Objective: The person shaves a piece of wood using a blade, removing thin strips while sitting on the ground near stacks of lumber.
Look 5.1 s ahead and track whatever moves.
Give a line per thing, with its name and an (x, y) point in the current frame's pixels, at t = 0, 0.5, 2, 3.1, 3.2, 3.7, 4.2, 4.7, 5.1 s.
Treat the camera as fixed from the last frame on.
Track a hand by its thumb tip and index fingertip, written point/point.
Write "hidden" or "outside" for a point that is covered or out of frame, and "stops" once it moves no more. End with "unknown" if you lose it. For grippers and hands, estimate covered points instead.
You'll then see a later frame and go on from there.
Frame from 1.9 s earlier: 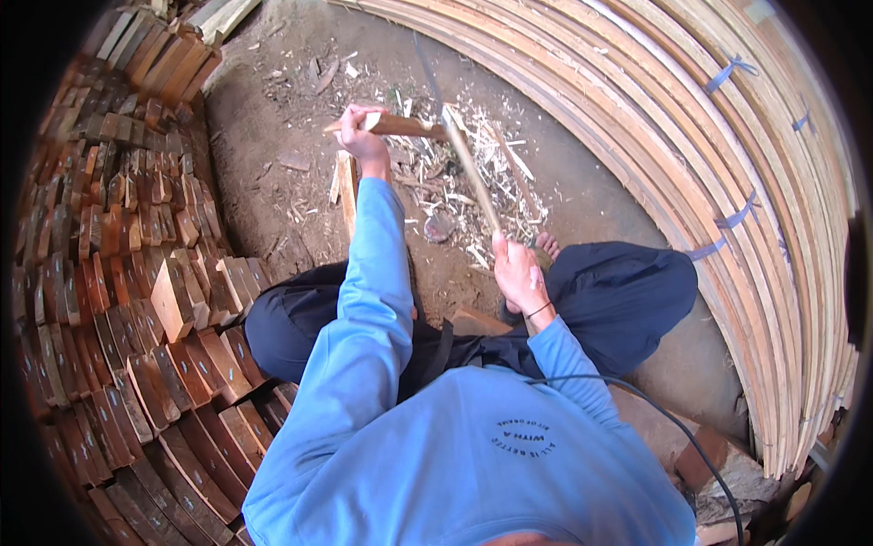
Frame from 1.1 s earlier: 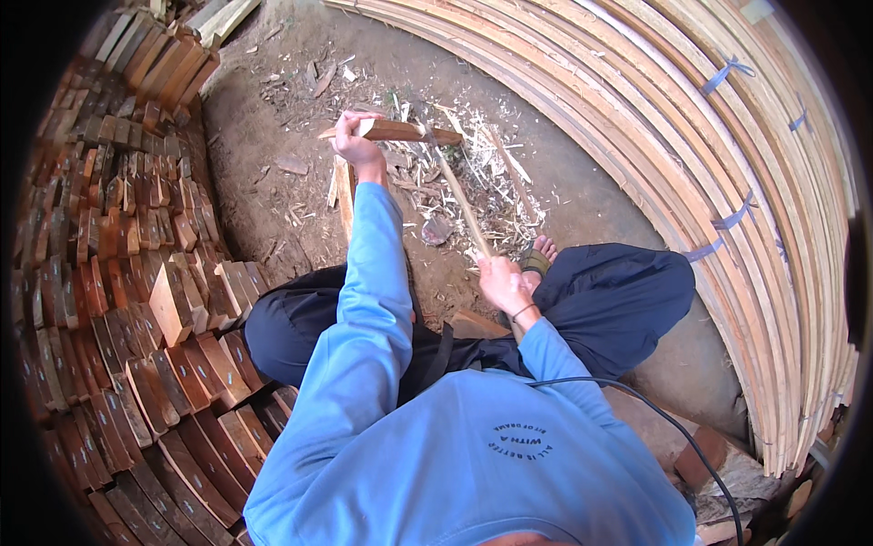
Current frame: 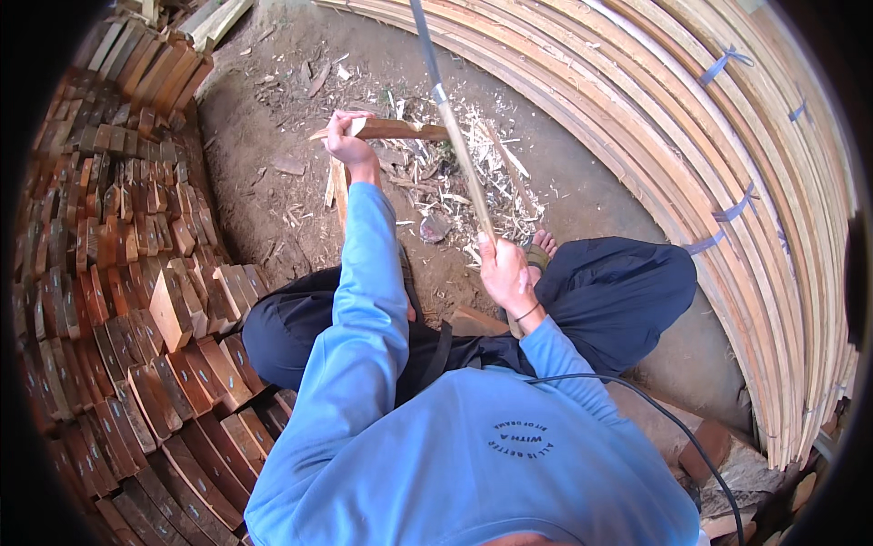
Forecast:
long-handled blade: (460, 147) (443, 175) (448, 149) (461, 177) (463, 164) (447, 169) (444, 162) (449, 180) (450, 164)
right hand: (480, 238)/(487, 255) (474, 241)/(486, 260) (484, 228)/(494, 245) (492, 232)/(502, 247) (492, 231)/(501, 245) (480, 247)/(489, 262) (478, 243)/(489, 261) (480, 244)/(490, 258) (477, 235)/(488, 250)

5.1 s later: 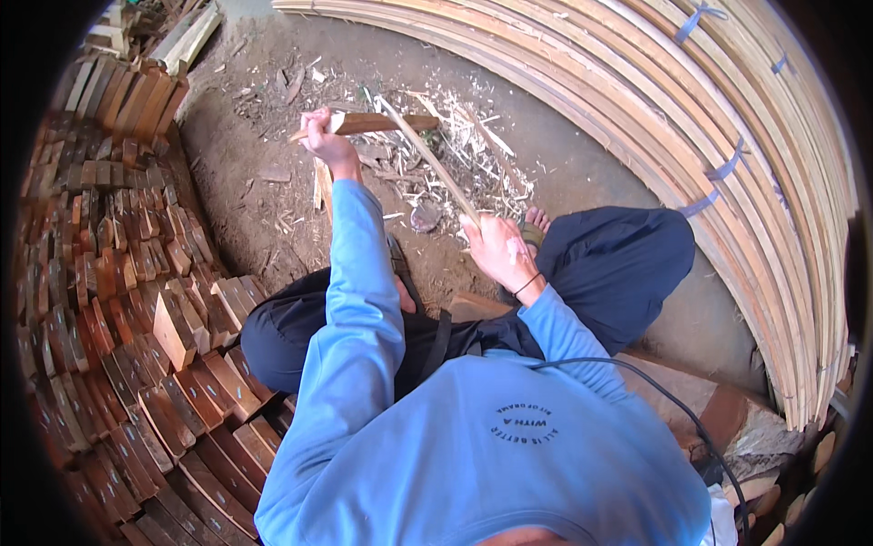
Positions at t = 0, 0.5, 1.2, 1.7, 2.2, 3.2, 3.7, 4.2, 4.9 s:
long-handled blade: (427, 154) (425, 161) (433, 172) (436, 141) (437, 166) (446, 147) (439, 165) (435, 147) (441, 148)
right hand: (463, 221)/(476, 236) (465, 227)/(477, 243) (464, 230)/(479, 245) (469, 227)/(482, 242) (477, 230)/(490, 244) (491, 214)/(501, 235) (486, 216)/(502, 232) (482, 215)/(493, 233) (482, 212)/(496, 227)

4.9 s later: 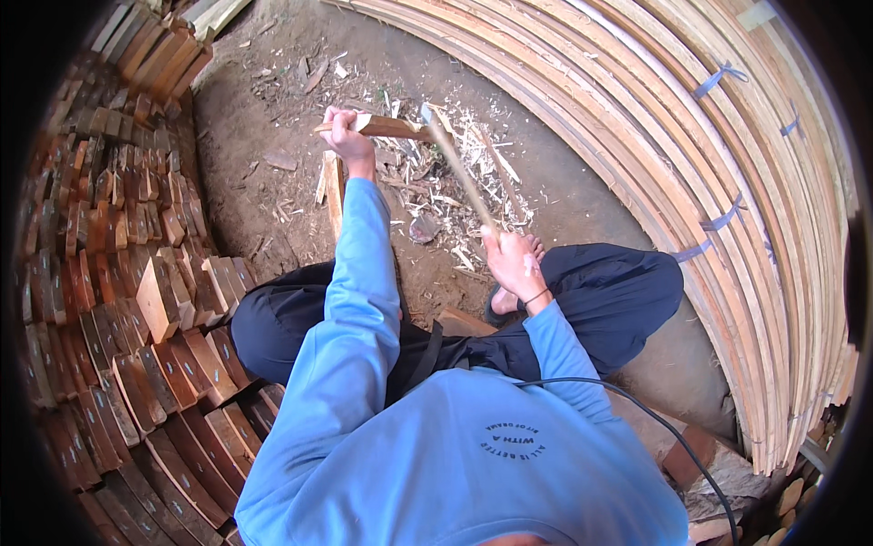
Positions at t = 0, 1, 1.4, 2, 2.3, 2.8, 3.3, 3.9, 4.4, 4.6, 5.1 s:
long-handled blade: (456, 162) (442, 169) (441, 177) (450, 180) (442, 178) (442, 169) (522, 193) (541, 210) (516, 203) (536, 211) (534, 210)
carved piece of wood: (385, 126) (382, 128) (378, 132) (379, 134) (376, 134) (381, 130) (377, 97) (356, 110) (387, 101) (430, 98) (430, 134)
left hand: (344, 115)/(349, 121) (337, 116)/(341, 123) (335, 118)/(342, 124) (334, 116)/(340, 122) (331, 119)/(338, 125) (335, 120)/(343, 125) (325, 67)/(335, 71) (295, 86)/(305, 85) (350, 58)/(350, 65) (402, 58)/(397, 57) (407, 62)/(396, 53)
right hand: (486, 230)/(495, 247) (474, 229)/(483, 248) (474, 234)/(485, 254) (479, 232)/(490, 248) (478, 239)/(487, 255) (468, 238)/(479, 256) (531, 232)/(516, 250) (543, 266)/(537, 278) (519, 262)/(519, 271) (521, 260)/(520, 267) (504, 249)/(506, 267)

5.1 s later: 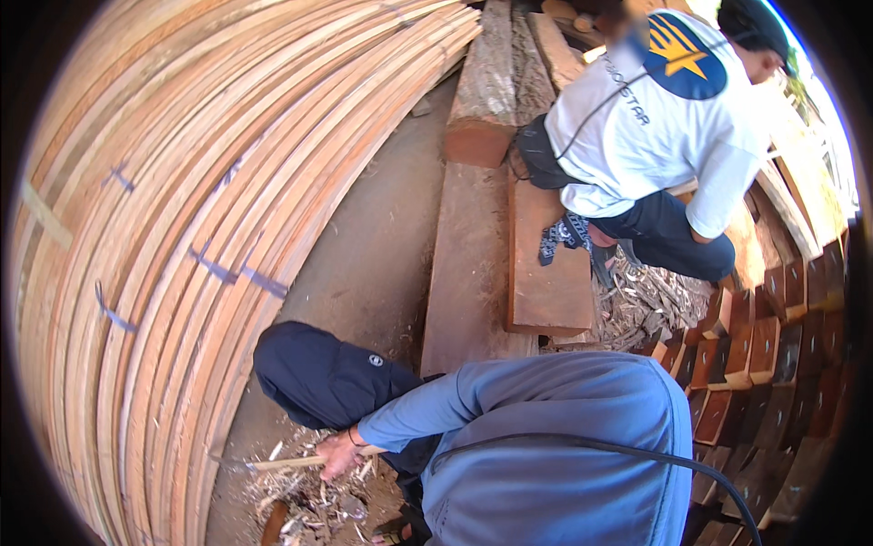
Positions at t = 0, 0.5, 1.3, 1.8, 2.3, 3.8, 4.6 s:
long-handled blade: (289, 463) (280, 476) (286, 489) (294, 498) (308, 501) (194, 505) (276, 494)
carved piece of wood: (274, 523) hidden hidden hidden hidden hidden outside
left hand: outside (193, 511)/(187, 516) (199, 529)/(196, 534) (203, 540)/outside (199, 542)/outside unknown
right hand: (329, 478)/(344, 469) (329, 486)/(336, 474) (340, 487)/(346, 475) (342, 501)/(344, 490) (345, 507)/(347, 493) (339, 490)/(341, 481) (328, 495)/(335, 488)

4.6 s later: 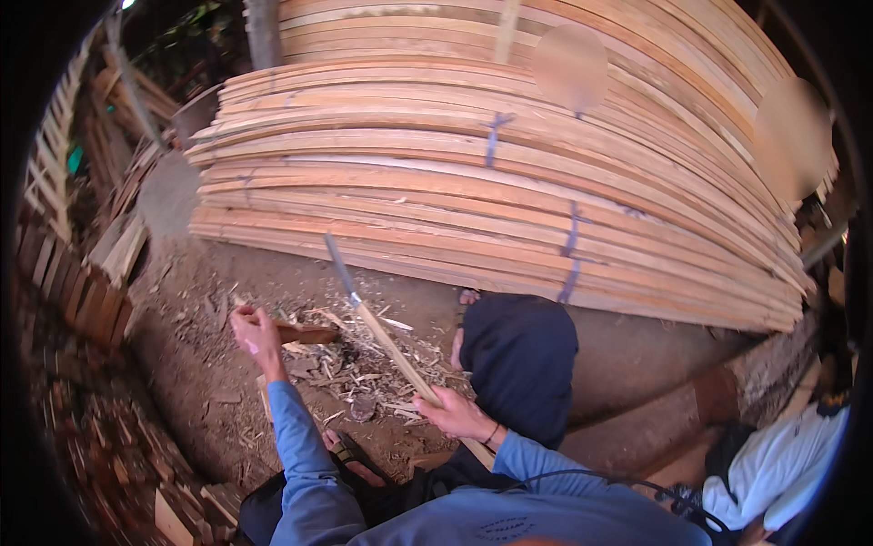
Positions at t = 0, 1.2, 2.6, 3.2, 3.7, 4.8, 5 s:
long-handled blade: (390, 348) (326, 374) (327, 382) (330, 364) (340, 381) (321, 362) (330, 382)
carved piece of wood: (295, 332) (277, 371) (278, 369) (278, 367) (283, 359) (274, 362) (275, 358)
left hand: (257, 311)/(250, 310) (234, 376)/(238, 374) (243, 367)/(242, 373) (243, 368)/(242, 375) (251, 357)/(248, 364) (236, 361)/(238, 368) (236, 350)/(238, 357)
right hand: (415, 402)/(418, 405) (379, 416)/(391, 422) (384, 418)/(394, 419) (379, 407)/(388, 411) (392, 412)/(403, 418) (369, 413)/(381, 417) (377, 417)/(395, 422)

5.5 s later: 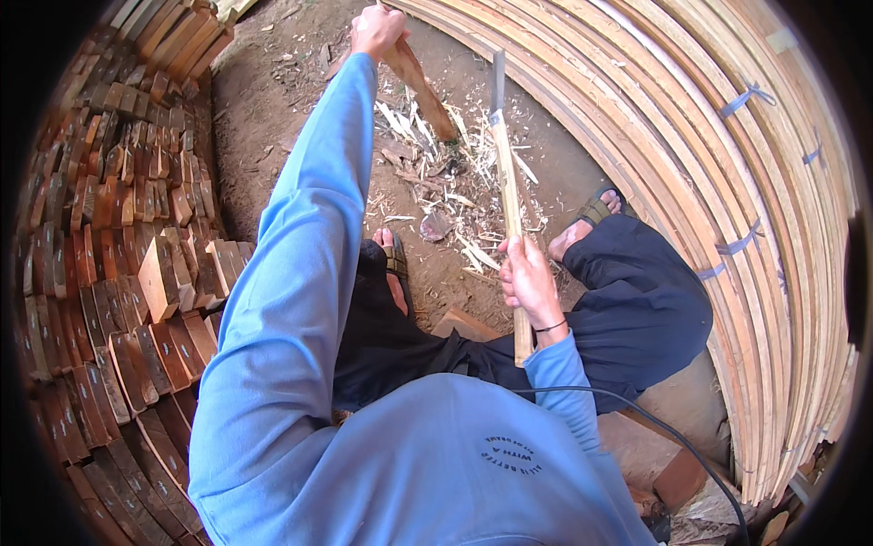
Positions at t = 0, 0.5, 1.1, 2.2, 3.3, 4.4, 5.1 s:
long-handled blade: (509, 191) (479, 178) (481, 185) (426, 178) (430, 181) (427, 186) (428, 177)
carved piece of wood: (413, 76) (424, 66) (426, 72) (380, 133) stops
left hand: (392, 14)/(394, 22) outside/(415, 5) (411, 3)/(404, 9) (316, 109)/(330, 109) stops
right hand: (515, 238)/(503, 253) (487, 224)/(477, 237) (488, 223)/(479, 236) (449, 269)/(459, 266) (455, 264)/(463, 258) stops

